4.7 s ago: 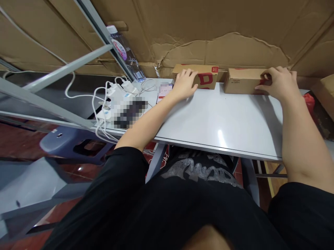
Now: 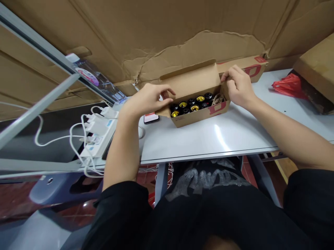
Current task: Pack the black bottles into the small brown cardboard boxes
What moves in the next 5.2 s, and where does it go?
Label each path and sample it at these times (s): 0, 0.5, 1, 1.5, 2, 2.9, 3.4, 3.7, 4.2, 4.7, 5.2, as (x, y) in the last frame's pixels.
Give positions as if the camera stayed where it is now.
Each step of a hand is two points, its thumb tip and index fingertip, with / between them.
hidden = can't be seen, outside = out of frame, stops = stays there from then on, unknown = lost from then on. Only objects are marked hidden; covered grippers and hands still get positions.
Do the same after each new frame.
small brown cardboard box with flip lid: (198, 106) (197, 104) (193, 102) (184, 100) (188, 92) (187, 87) (186, 88) (187, 88) (192, 93) (201, 92) (198, 92)
small black bottle: (175, 113) (175, 113) (175, 113) (175, 113) (175, 113) (164, 88) (167, 100) (169, 107) (167, 112) (178, 109) (178, 109)
left hand: (172, 101)/(175, 98) (164, 90)/(168, 90) (166, 98)/(167, 99) (166, 96)/(162, 97) (173, 91)/(165, 90) (171, 89)/(164, 81) unknown
right hand: (222, 79)/(220, 84) (230, 71)/(223, 80) (225, 76)/(221, 81) (206, 93)/(208, 83) (209, 87)/(212, 84) (213, 93)/(216, 97) (211, 99)/(215, 101) (210, 94)/(206, 85) (213, 93)/(214, 95) (222, 88)/(226, 90) (208, 95)/(204, 89)

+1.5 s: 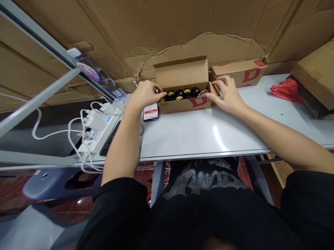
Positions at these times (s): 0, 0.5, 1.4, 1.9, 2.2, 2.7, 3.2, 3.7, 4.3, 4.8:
small brown cardboard box with flip lid: (184, 99) (188, 91) (188, 87) (187, 87) (187, 87) (193, 93) (201, 92) stops
small black bottle: (163, 100) (163, 100) (165, 86) (167, 98) (169, 105) (166, 111) (177, 107) stops
small black bottle: hidden hidden hidden hidden hidden hidden hidden hidden (181, 92) (187, 82)
left hand: (166, 94)/(163, 96) (174, 90)/(166, 89) (172, 87)/(165, 80) unknown
right hand: (206, 93)/(209, 84) (210, 88)/(212, 84) (213, 94)/(216, 97) (211, 99)/(215, 101) (210, 94)/(206, 85) (213, 93)/(214, 95) (222, 89)/(226, 91) (209, 95)/(204, 89) (202, 96)/(201, 92) (211, 86)/(205, 71)

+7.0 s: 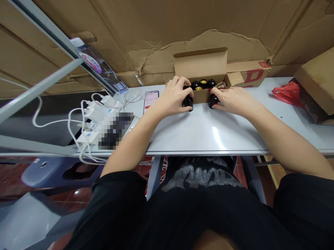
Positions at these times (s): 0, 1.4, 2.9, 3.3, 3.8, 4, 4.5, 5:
small black bottle: hidden (186, 85) (195, 106) stops
small black bottle: hidden (215, 76) (210, 94) (206, 95) (203, 105) stops
left hand: (191, 106)/(191, 98) (187, 92)/(185, 88) (205, 94)/(205, 88) (203, 99)/(206, 92) (199, 106)/(203, 100) (192, 111)/(196, 91) (197, 110)/(197, 89) (188, 88)/(188, 83)
right hand: (214, 103)/(212, 94) (211, 76)/(212, 65) (205, 100)/(201, 84) (201, 103)/(201, 90) (209, 109)/(208, 88) (209, 106)/(207, 86) (216, 79)/(210, 79) (207, 82)/(206, 77)

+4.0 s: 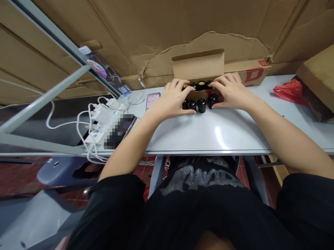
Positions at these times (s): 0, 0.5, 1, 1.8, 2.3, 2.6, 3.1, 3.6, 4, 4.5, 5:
small black bottle: hidden (210, 85) (210, 80) (217, 106) (212, 109) stops
small black bottle: hidden hidden (182, 87) (180, 82) (200, 86) (206, 100) (205, 110) stops
small black bottle: hidden (193, 86) (193, 86) (193, 86) (193, 86) (193, 86) (193, 85) (189, 78) (186, 117) (190, 113) (190, 113)
small black bottle: (201, 85) (201, 85) (201, 85) (201, 85) (201, 85) (201, 85) (201, 85) (205, 86) (209, 82) (201, 85) (195, 95)
left hand: (192, 112)/(195, 92) (196, 110)/(196, 91) (187, 89)/(187, 85) (183, 86)/(182, 78) (205, 92)/(200, 88) (198, 91)/(196, 87) (193, 93)/(196, 87) (190, 85)/(193, 80) (185, 118)/(188, 114) (194, 105)/(190, 91) (196, 104)/(193, 92)
right hand: (209, 106)/(206, 87) (215, 80)/(209, 80) (206, 83)/(205, 78) (213, 109)/(216, 103) (201, 94)/(204, 87) (204, 107)/(205, 98) (201, 111)/(202, 106) (204, 87)/(208, 92) (197, 87)/(202, 86) (192, 97)/(197, 86) (184, 108)/(191, 93)

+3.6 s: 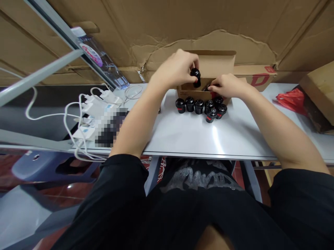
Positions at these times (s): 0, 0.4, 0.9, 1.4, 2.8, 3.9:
small black bottle: (196, 77) (193, 118) (199, 115) stops
small black bottle: (210, 87) (215, 83) (208, 85) (202, 95) (188, 113) (190, 111)
left hand: (195, 84)/(199, 79) (188, 119)/(192, 115) (200, 106)/(196, 90) (202, 106)/(199, 92) (191, 118)/(181, 116) (194, 123)/(196, 94)
right hand: (209, 87)/(211, 93) (203, 87)/(207, 86) (199, 98)/(203, 86) (191, 108)/(197, 93) (195, 117)/(192, 111) (215, 122)/(204, 92)

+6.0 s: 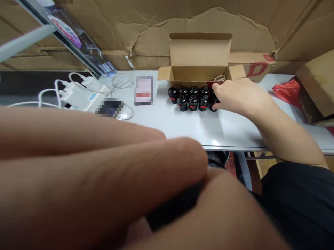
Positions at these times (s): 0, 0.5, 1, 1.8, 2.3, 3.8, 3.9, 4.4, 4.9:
small black bottle: (214, 103) (214, 103) (213, 87) (163, 30) (179, 54) (175, 55) (176, 55) (178, 56) (178, 54)
right hand: (208, 106)/(212, 97) (213, 108)/(216, 105) (217, 94)/(215, 90) (215, 65)/(222, 50) (223, 76)/(222, 72) (220, 82)/(227, 84) stops

